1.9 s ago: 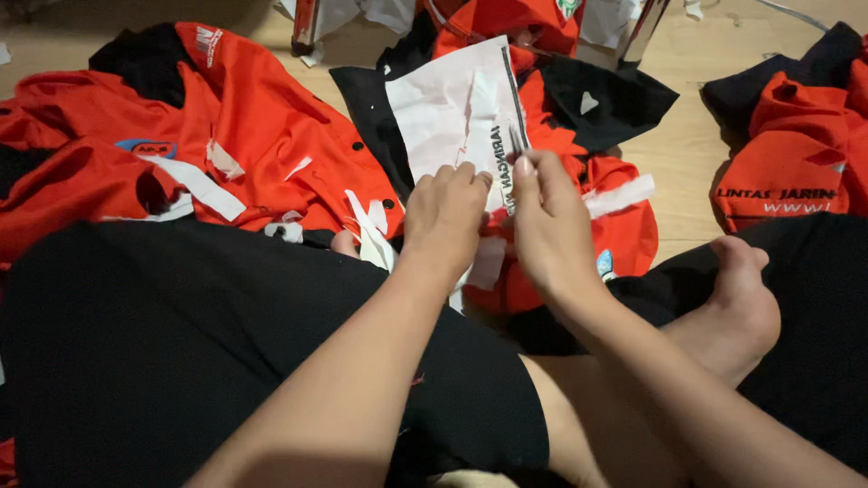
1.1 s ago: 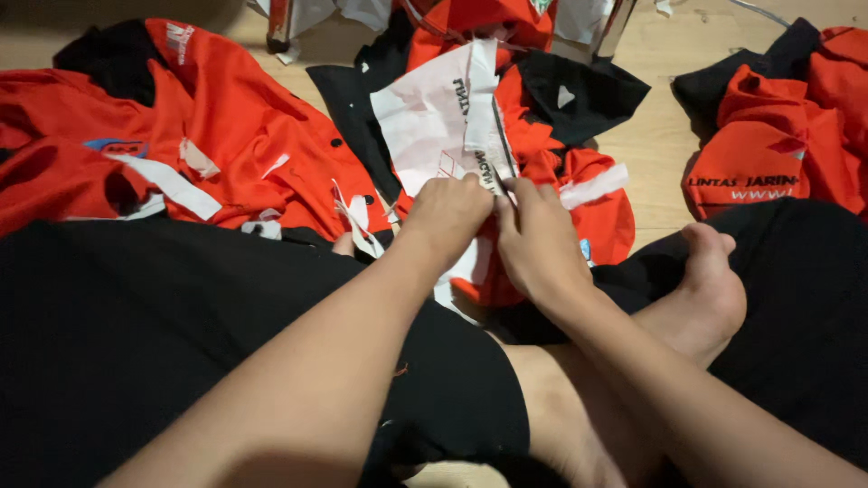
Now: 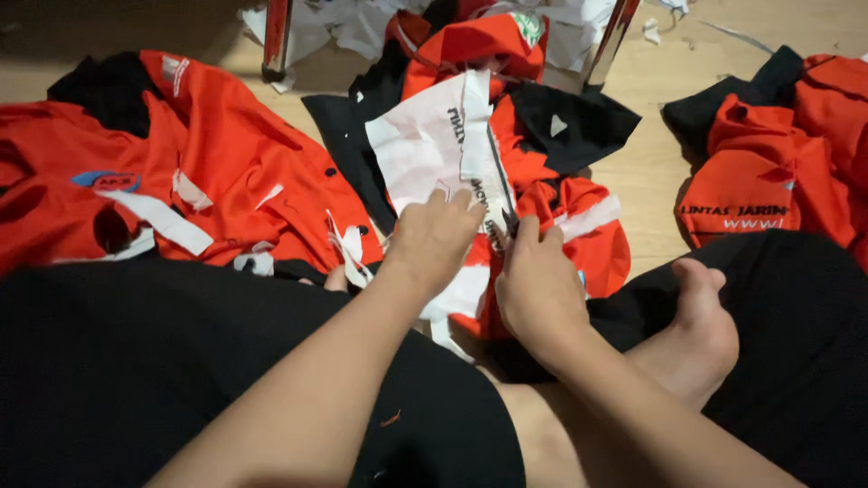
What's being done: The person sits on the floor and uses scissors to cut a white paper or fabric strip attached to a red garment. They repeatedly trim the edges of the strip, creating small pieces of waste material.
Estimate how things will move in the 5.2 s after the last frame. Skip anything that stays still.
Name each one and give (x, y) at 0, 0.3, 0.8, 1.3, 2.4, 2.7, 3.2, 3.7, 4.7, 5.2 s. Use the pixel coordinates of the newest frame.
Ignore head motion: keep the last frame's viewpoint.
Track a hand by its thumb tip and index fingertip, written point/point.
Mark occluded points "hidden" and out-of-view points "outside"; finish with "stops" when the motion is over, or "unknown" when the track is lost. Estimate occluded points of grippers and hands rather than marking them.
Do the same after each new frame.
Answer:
small black thread scissors: (511, 224) (513, 223) (499, 236) (499, 239) (484, 232) (484, 232) (482, 230) (481, 229) (484, 228) (509, 237)
left hand: (463, 237)/(472, 219) (465, 234)/(466, 218) (465, 224)/(463, 217) (462, 225)/(464, 231) (453, 229)/(458, 240) (456, 235)/(463, 245) (455, 239)/(464, 251) (464, 228)/(461, 239) (467, 229)/(464, 227) (467, 216)/(465, 221)
right hand: (510, 246)/(519, 243) (509, 239)/(520, 238) (501, 252)/(509, 232) (504, 261)/(513, 244) (488, 252)/(492, 234) (490, 257)/(490, 237) (496, 258)/(488, 238) (487, 250)/(489, 232) (486, 249)/(484, 237) (509, 241)/(511, 238)

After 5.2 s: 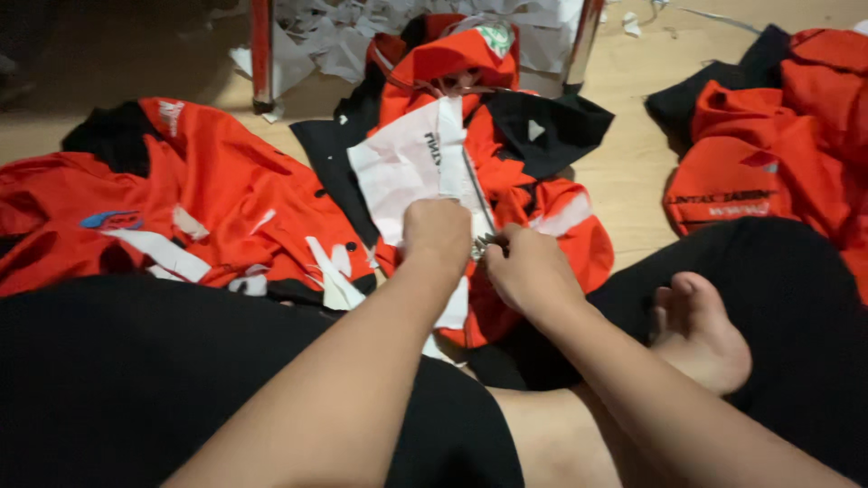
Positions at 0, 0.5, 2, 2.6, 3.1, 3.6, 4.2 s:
small black thread scissors: (491, 243) (488, 237) (438, 231) (439, 234) stops
long white strip of backing: (450, 156) (418, 166) (421, 164) (431, 166) (438, 173) stops
left hand: (454, 224)/(453, 229) (427, 231)/(427, 237) (420, 233)/(421, 239) (423, 231)/(424, 232) (425, 234)/(427, 234) (421, 234)/(423, 237) (419, 225)/(422, 232)
right hand: (490, 247)/(494, 243) (499, 243)/(493, 231) (452, 226)/(434, 218) (446, 237)/(435, 229) (449, 233)/(432, 230) (449, 241)/(434, 238) (449, 241)/(434, 234)

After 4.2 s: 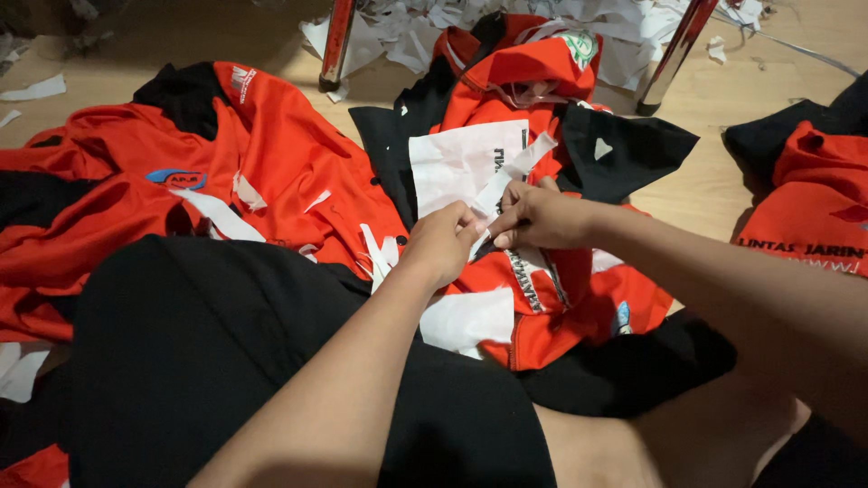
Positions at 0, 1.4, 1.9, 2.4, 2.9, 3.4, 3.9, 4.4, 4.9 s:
red and black shirt with white embroidery backing: (518, 206) (518, 207) (519, 209) (535, 206) (567, 171) (534, 203) (549, 202) (538, 194) (536, 186)
small black thread scissors: (490, 243) (493, 247) (548, 193) (511, 289) (603, 244) (564, 241) (676, 228) (563, 236) (616, 239)
long white strip of backing: (510, 176) (512, 183) (519, 160) (511, 181) (533, 176) (603, 203) (801, 198) (827, 330) (827, 330)
left hand: (478, 227)/(478, 234) (469, 221)/(474, 229) (386, 202)/(376, 176) (483, 227)/(488, 192) (499, 236)/(474, 195) (551, 343)/(537, 336) (526, 227)/(516, 204) (501, 253)/(480, 250) (548, 244)/(516, 236)
right hand: (500, 246)/(485, 237) (495, 244)/(490, 247) (563, 196)/(551, 196) (515, 303)/(517, 284) (597, 256)/(590, 236) (564, 254)/(564, 210) (658, 238)/(699, 197) (548, 254)/(543, 246) (608, 241)/(594, 237)

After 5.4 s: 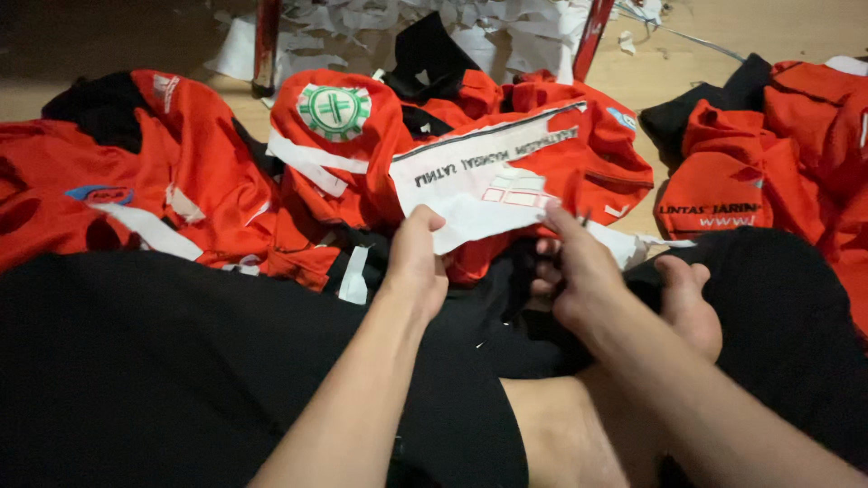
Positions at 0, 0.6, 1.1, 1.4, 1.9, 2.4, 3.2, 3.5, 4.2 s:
red and black shirt with white embroidery backing: (468, 169) (462, 177) (458, 175) (455, 186) (457, 186) (454, 186) (455, 190) (453, 191) (450, 183)
small black thread scissors: (559, 258) (520, 242) (564, 186) (494, 237) (498, 221) (489, 258) (514, 266) (535, 257) (500, 270)
left hand: (449, 213)/(448, 203) (456, 215)/(442, 231) (446, 213)/(421, 240) (419, 230)/(405, 231) (442, 217)/(417, 226) (443, 225)/(407, 223) (457, 265)/(447, 282) (438, 240)/(433, 249) (454, 249)/(451, 260)
right hand: (546, 203)/(542, 227) (478, 232)/(483, 248) (504, 202)/(513, 168) (453, 253)/(466, 270) (478, 233)/(479, 212) (464, 259)/(463, 266) (487, 239)/(488, 278) (505, 227)/(509, 261) (480, 242)/(485, 283)

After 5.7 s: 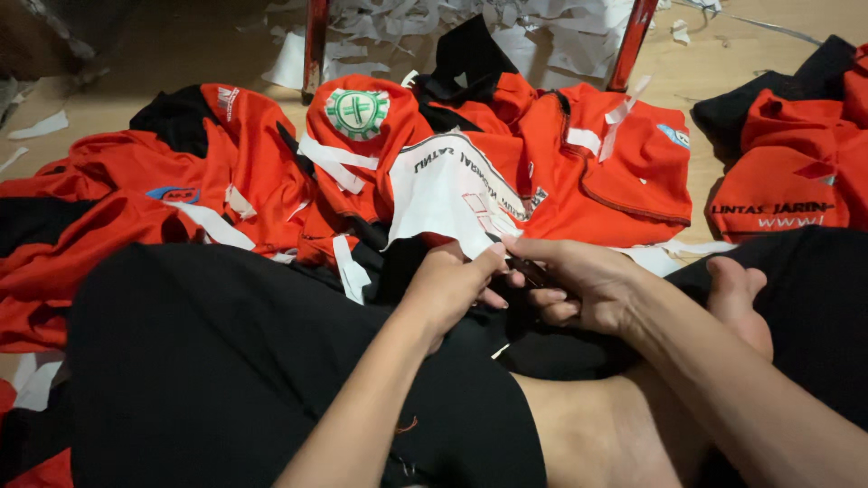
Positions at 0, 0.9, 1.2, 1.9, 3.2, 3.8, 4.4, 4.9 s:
small black thread scissors: (532, 270) (529, 263) (529, 264) (550, 248) (516, 262) (485, 247) (487, 261) (474, 229)
left hand: (513, 247)/(511, 267) (507, 248)/(515, 271) (497, 246)/(508, 270) (475, 246)/(487, 259) (442, 220)/(455, 247) (444, 216)/(452, 244) (434, 212)/(449, 228) (438, 222)/(445, 238)
right hand: (505, 242)/(510, 271) (501, 237)/(509, 271) (507, 232)/(508, 269) (494, 263)/(511, 214) (496, 267)/(497, 240) (495, 269)/(471, 216) (471, 263)/(470, 228) (468, 256)/(467, 240)

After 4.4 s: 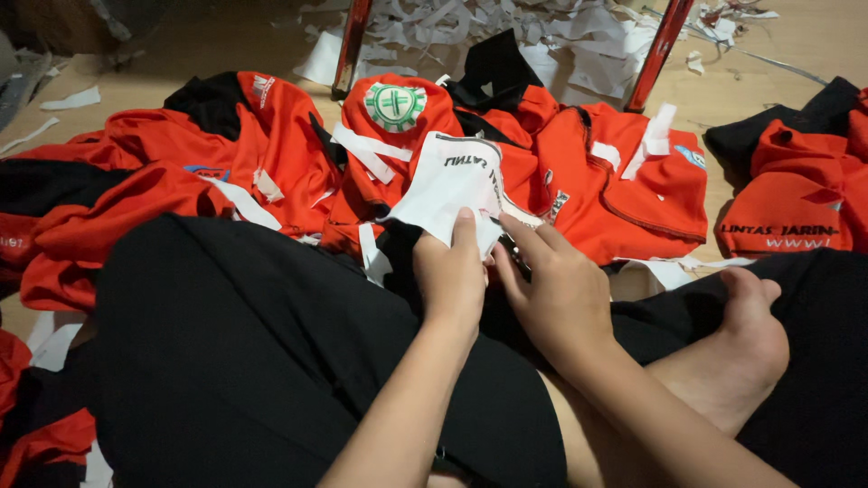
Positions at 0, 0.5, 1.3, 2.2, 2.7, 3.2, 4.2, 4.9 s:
red and black shirt with white embroidery backing: (509, 183) (510, 185) (510, 184) (516, 184) (510, 192) (504, 189) (517, 199) (521, 191)
small black thread scissors: (514, 253) (502, 222) (524, 243) (549, 254) (575, 242) (606, 207) (600, 277) (583, 244)
left hand: (467, 203)/(477, 221) (470, 212)/(474, 230) (485, 224)/(459, 212) (465, 208)/(390, 157) (483, 243)/(451, 202) (535, 232)/(535, 234) (515, 236)/(511, 236) (540, 249)/(561, 217)
right hand: (499, 254)/(500, 221) (495, 248)/(495, 234) (497, 260)/(521, 233) (538, 268)/(535, 260) (557, 233)/(570, 227) (582, 223)/(581, 220) (593, 238)/(588, 240) (554, 257)/(575, 251)

